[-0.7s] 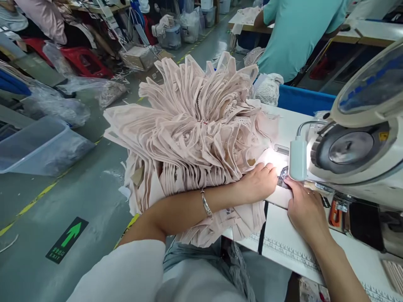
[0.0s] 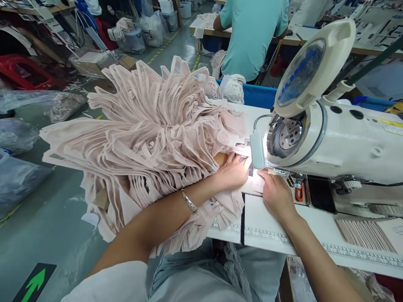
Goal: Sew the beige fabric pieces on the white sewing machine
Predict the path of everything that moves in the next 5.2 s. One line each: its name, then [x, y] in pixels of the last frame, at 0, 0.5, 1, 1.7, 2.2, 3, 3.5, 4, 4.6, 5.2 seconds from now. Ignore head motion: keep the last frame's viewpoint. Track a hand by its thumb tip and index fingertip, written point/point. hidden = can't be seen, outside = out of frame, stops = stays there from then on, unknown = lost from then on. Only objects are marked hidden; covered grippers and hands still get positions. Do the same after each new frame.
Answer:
beige lace garment piece: hidden hidden hidden hidden hidden [220, 186] [219, 174] [218, 172] [223, 177] [223, 172]
small beige fabric tab: hidden hidden hidden hidden hidden hidden hidden hidden outside [275, 183]
right hand: [267, 183]/[256, 173] [267, 183]/[255, 172] [264, 180]/[256, 172] [262, 179]/[255, 171] [268, 181]/[259, 175] [242, 198]/[247, 198] [333, 213]/[331, 211] [390, 230]/[395, 239] outside [282, 193]/[274, 191]

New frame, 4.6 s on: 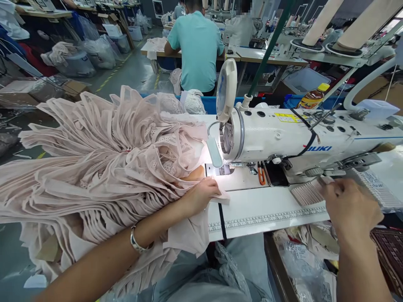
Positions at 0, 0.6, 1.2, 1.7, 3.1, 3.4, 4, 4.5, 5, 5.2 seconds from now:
small beige fabric tab: [325, 181] [241, 175] [231, 181] [228, 180] [228, 176] stops
left hand: [214, 193]/[220, 196] [205, 194]/[214, 186] [222, 191]/[223, 187] [215, 182]/[218, 186] [219, 185]/[224, 181] [220, 187]/[223, 189] [223, 184]/[227, 178] [221, 183]/[226, 179] [221, 182]/[225, 176] [221, 181]/[225, 175]
right hand: [335, 182]/[335, 181] [246, 182]/[242, 182] [237, 181]/[237, 185] [229, 175]/[232, 180] [230, 181]/[224, 177] [235, 181]/[221, 175] [241, 179]/[223, 171] [239, 178]/[224, 172] stops

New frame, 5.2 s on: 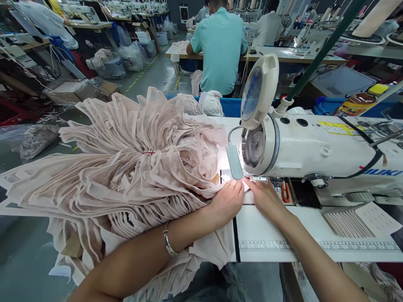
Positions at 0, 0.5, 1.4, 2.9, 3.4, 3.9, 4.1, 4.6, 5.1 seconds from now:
beige lace garment piece: [215, 189] [220, 170] [221, 168] [221, 170] [220, 167] [221, 163] [220, 160] [224, 159] [220, 160]
left hand: [238, 192]/[241, 184] [231, 182]/[230, 188] [238, 186]/[238, 188] [232, 190]/[234, 194] [231, 188]/[235, 193] [235, 182]/[242, 183] [233, 179]/[237, 184] [233, 182]/[231, 190] unknown
right hand: [254, 188]/[241, 181] [253, 189]/[241, 184] [260, 188]/[245, 186] [254, 193]/[239, 194] [254, 192]/[238, 191] [255, 190]/[240, 185] [254, 190]/[239, 183] [255, 189]/[242, 179] [254, 185]/[247, 179]

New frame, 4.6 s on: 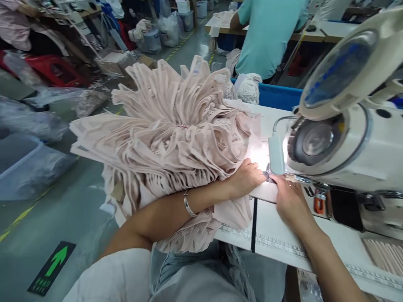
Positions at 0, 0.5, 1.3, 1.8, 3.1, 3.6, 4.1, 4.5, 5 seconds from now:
beige lace garment piece: [253, 151] [248, 151] [242, 151] [240, 152] [238, 151] hidden hidden hidden hidden
small beige fabric tab: hidden hidden hidden hidden hidden hidden outside [287, 189] [270, 188]
right hand: [282, 189]/[269, 175] [281, 184]/[273, 177] [283, 188]/[269, 176] [277, 187]/[267, 175] [285, 187]/[275, 183] [392, 235]/outside outside [301, 193]/[299, 189] [280, 193]/[276, 192]

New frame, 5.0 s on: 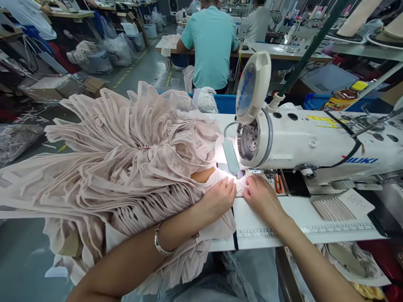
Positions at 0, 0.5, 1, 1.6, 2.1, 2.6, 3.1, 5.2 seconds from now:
beige lace garment piece: [213, 181] [214, 181] [214, 183] [211, 184] [211, 182] [211, 180] [211, 180] [215, 160]
small beige fabric tab: [241, 185] [243, 182] [241, 184] [239, 180] [244, 182] [244, 183] [243, 183] [239, 176]
left hand: [229, 191]/[234, 184] [230, 188]/[237, 184] [233, 194]/[238, 184] [230, 188]/[233, 187] [238, 192]/[241, 183] [237, 189]/[240, 181] [235, 186]/[238, 182] unknown
right hand: [249, 187]/[246, 186] [243, 180]/[243, 184] [243, 179]/[245, 185] [243, 186]/[235, 180] [253, 184]/[237, 176] [253, 183]/[236, 175] [252, 182]/[237, 179] [254, 181]/[240, 180]

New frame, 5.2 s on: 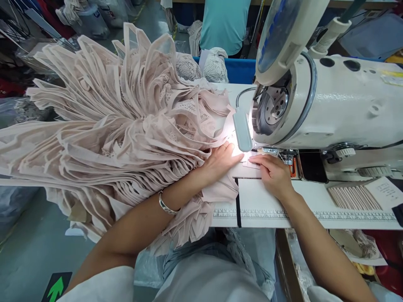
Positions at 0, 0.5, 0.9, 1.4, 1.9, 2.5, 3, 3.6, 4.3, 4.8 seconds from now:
beige lace garment piece: [222, 138] [225, 142] [224, 142] [224, 140] [222, 139] [225, 131] [226, 131] [223, 136] [220, 134] [220, 134]
small beige fabric tab: [248, 157] [247, 160] [247, 159] [248, 159] [248, 157] [246, 162] [247, 169] [251, 163] stops
right hand: [264, 163]/[248, 161] [262, 164]/[248, 166] [260, 166]/[246, 167] [258, 167]/[242, 168] [259, 165]/[244, 164] [259, 164]/[244, 156] [259, 163]/[248, 153] [260, 161]/[248, 160] [261, 165]/[245, 154] [260, 165]/[244, 154]

